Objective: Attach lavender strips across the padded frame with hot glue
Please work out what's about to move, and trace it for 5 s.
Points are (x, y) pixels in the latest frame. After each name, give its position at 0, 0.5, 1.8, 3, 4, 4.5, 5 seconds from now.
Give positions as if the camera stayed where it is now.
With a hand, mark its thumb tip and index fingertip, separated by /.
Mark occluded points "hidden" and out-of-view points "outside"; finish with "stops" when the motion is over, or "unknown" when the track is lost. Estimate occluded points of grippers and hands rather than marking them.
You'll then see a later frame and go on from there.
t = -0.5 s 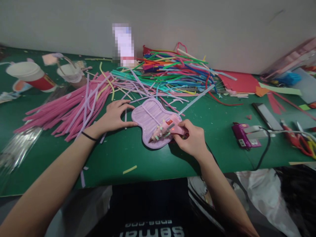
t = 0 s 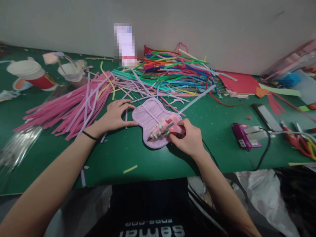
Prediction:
right hand: (172, 134)/(177, 128) (173, 133)/(177, 128) (172, 131)/(176, 126) (174, 133)/(177, 128) (180, 133)/(182, 129) (174, 134)/(178, 130) (178, 134)/(180, 130)

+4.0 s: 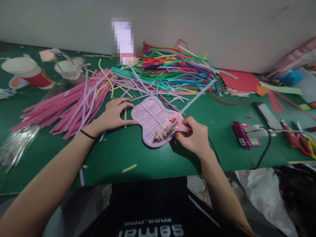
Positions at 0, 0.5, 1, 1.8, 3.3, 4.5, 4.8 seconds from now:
lavender butterfly-shaped padded frame: (153, 120) (153, 120) (153, 120) (153, 120) (155, 121) (137, 109) (136, 111)
pink hot glue gun: (171, 125) (167, 125) (170, 126) (167, 125) (186, 115) (199, 103) (187, 96)
left hand: (138, 124)/(134, 108) (138, 125)/(134, 108) (137, 124)/(134, 108) (138, 124)/(134, 108) (152, 120)/(155, 100) (122, 105)/(124, 108) (119, 100)/(122, 100)
right hand: (179, 132)/(182, 128) (174, 133)/(177, 128) (178, 133)/(180, 129) (175, 132)/(177, 128) (185, 124)/(190, 121) (191, 111)/(197, 110) (180, 104)/(189, 104)

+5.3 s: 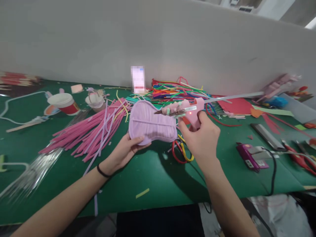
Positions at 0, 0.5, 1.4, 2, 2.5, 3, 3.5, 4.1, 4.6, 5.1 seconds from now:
lavender butterfly-shaped padded frame: (151, 124) (160, 133) (159, 132) (160, 133) (160, 132) (160, 133) (161, 133) (162, 133) (161, 132) (148, 121)
pink hot glue gun: (185, 110) (171, 120) (167, 121) (168, 120) (168, 119) (171, 117) (173, 116) (175, 114) (184, 114) (213, 105)
left hand: (147, 138)/(145, 129) (158, 148)/(155, 140) (157, 148)/(156, 140) (157, 149)/(155, 140) (157, 149)/(155, 140) (158, 149)/(155, 140) (158, 150)/(155, 141) (158, 150)/(155, 141) (157, 149)/(154, 140) (141, 133)/(141, 127)
right hand: (179, 121)/(187, 121) (174, 128)/(177, 128) (172, 129)/(173, 126) (173, 127)/(174, 127) (173, 127)/(174, 127) (175, 126)/(176, 126) (176, 125)/(177, 126) (177, 124)/(178, 125) (179, 122)/(185, 123) (202, 115)/(213, 114)

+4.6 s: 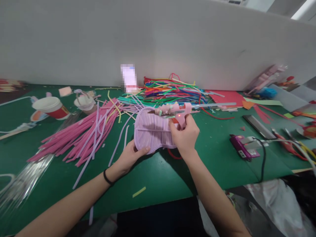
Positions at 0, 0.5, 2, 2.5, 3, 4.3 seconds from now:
lavender butterfly-shaped padded frame: (155, 130) (141, 120) (120, 143) (143, 149) hidden (150, 149)
pink hot glue gun: (175, 110) (202, 100) (200, 131) stops
lavender pipe cleaner strip: hidden hidden (146, 109) (203, 42) (192, 143) (184, 193)
left hand: (151, 147)/(149, 139) (134, 133)/(133, 127) (110, 120)/(117, 122) (140, 121)/(138, 119) unknown
right hand: (171, 119)/(177, 120) (193, 110)/(204, 109) (147, 113)/(149, 113) (194, 54)/(183, 62) (201, 152)/(197, 151) (166, 189)/(165, 188)

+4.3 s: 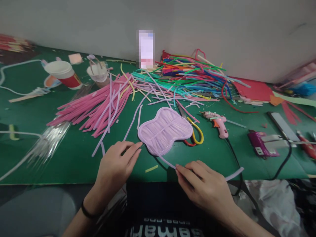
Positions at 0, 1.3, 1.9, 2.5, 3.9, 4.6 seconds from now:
lavender pipe cleaner strip: (198, 176) (199, 155) (189, 130) (182, 128) (174, 126) (174, 126)
left hand: (139, 151)/(142, 144) (144, 152)/(149, 144) (141, 155)/(151, 149) (141, 154)/(151, 148) (144, 154)/(149, 147) (145, 153)/(152, 149)
right hand: (180, 170)/(178, 169) (183, 157)/(173, 158) (182, 145)/(171, 147) (176, 137)/(166, 143) (165, 138)/(161, 139) (163, 138)/(161, 139)

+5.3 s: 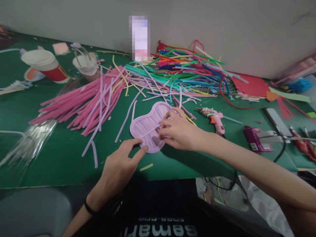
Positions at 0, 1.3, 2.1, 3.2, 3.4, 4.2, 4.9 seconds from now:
lavender pipe cleaner strip: (170, 125) (175, 124) (183, 132) (183, 133) (183, 133) (182, 134) (176, 141)
left hand: (140, 152)/(146, 147) (152, 161)/(157, 151) (151, 160)/(156, 151) (174, 156)/(171, 138) (172, 154)/(169, 138) (170, 149)/(170, 139) (163, 143)/(164, 143)
right hand: (163, 137)/(162, 140) (167, 136)/(164, 136) (180, 131)/(178, 132) (181, 134)/(179, 136) (181, 133)/(178, 135) (190, 131)/(183, 134) (187, 137)/(180, 141)

